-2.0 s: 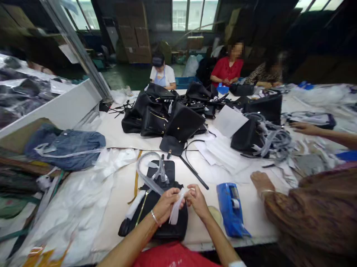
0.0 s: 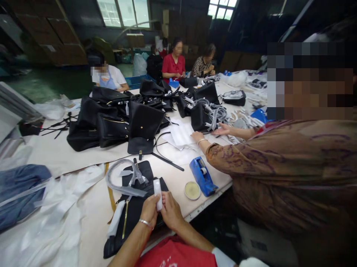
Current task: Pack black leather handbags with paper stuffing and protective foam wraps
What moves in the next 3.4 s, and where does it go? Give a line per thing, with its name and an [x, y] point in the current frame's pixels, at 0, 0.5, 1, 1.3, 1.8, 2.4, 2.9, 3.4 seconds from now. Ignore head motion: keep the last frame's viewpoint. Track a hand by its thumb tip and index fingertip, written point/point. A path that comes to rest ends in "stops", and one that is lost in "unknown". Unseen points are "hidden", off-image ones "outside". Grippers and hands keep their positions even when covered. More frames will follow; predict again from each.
right hand: [163, 206]/[159, 196] [214, 182]/[214, 185] [218, 189]/[219, 193] [218, 192]/[219, 197] [194, 198]/[192, 198] [163, 195]/[162, 197] [166, 191]/[165, 185] [160, 192]/[160, 187]

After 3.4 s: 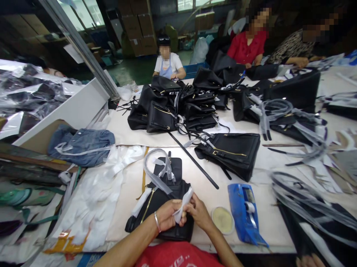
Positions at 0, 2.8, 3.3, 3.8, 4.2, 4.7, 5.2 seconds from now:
black leather handbag with sleeved straps: [159, 208] [174, 159] [249, 102] [256, 103] stops
white foam wrap: [183, 205] hidden [272, 99] hidden hidden hidden hidden
black leather handbag with gold zipper: [231, 154] [231, 154] [231, 154] [231, 154] [234, 118] [190, 162] [138, 176]
right hand: [185, 206]/[186, 199] [205, 166]/[204, 163] [299, 83]/[296, 85] [253, 118]/[253, 120] [237, 130]/[237, 132] [206, 181]/[210, 189] [175, 152]/[174, 155]

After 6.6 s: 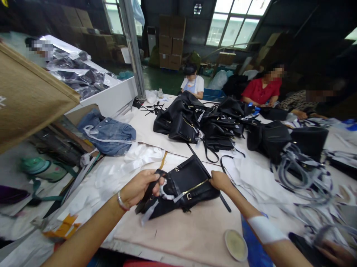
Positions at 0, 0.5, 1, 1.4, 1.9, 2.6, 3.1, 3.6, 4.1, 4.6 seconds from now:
black leather handbag with gold zipper: [187, 185] [177, 214] [183, 217] [186, 222] [185, 219] [179, 219] [181, 214] [185, 215] [186, 217] [189, 220]
left hand: [160, 174]/[163, 181] [193, 174]/[196, 173] [186, 162]/[189, 162] [192, 166]/[194, 163] [144, 209]/[154, 205] [172, 180]/[177, 188] [157, 198]/[160, 203] [147, 199]/[145, 204] [161, 184]/[160, 188] [176, 175]/[177, 178]
right hand: [212, 179]/[213, 178] [196, 199]/[200, 189] [204, 229]/[208, 232] [190, 186]/[194, 170] [195, 175]/[190, 169] [183, 180]/[175, 173] [181, 177]/[176, 173] [217, 217]/[223, 214] [207, 230]/[206, 219] [154, 208]/[153, 208]

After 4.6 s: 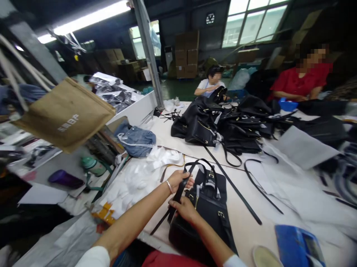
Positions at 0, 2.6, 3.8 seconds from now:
black leather handbag with gold zipper: [204, 219] [196, 211] [196, 211]
clear plastic strap sleeve: hidden [134, 184] [147, 182]
left hand: [190, 173]/[191, 177] [135, 180]/[134, 183] [148, 174]/[154, 171]
right hand: [170, 201]/[170, 203] [185, 189]/[185, 197] [149, 190]/[148, 190]

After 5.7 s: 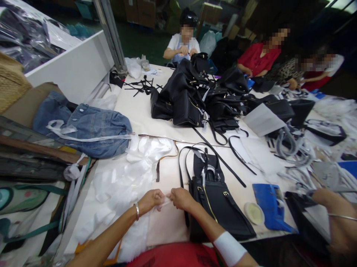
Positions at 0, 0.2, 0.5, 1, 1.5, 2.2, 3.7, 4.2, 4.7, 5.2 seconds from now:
clear plastic strap sleeve: [166, 199] [159, 200] [148, 198] [148, 201] [151, 201] [152, 203] [155, 201] [156, 202] [156, 200] [157, 203]
left hand: [166, 201]/[164, 199] [161, 197]/[161, 195] [155, 193]/[154, 194] [153, 196]/[150, 198] [156, 199]/[153, 200] [156, 198]/[154, 199] [158, 196]/[157, 199] [159, 197]/[157, 200] [159, 196]/[157, 198] [163, 195]/[160, 197]

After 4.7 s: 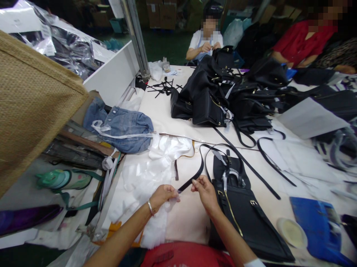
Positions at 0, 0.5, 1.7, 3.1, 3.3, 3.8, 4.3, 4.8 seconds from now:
black leather handbag with gold zipper: [245, 214] [245, 213] [255, 215] [240, 206] stops
clear plastic strap sleeve: [177, 197] [178, 200] [225, 176] [180, 164] stops
clear plastic strap sleeve: hidden hidden hidden [137, 178] [136, 177] [161, 200] [166, 193] [161, 201]
left hand: [179, 193]/[177, 196] [183, 193]/[180, 195] [217, 178]/[215, 180] [138, 180]/[137, 182] [135, 177]/[135, 181] [165, 199]/[163, 195] [168, 174]/[164, 172] [172, 166]/[168, 164]
right hand: [195, 180]/[196, 184] [188, 188]/[189, 189] [228, 178]/[225, 174] [200, 163]/[203, 163] [194, 170]/[195, 175] [164, 194]/[165, 201] [165, 200]/[168, 204] [155, 262]/[154, 261]

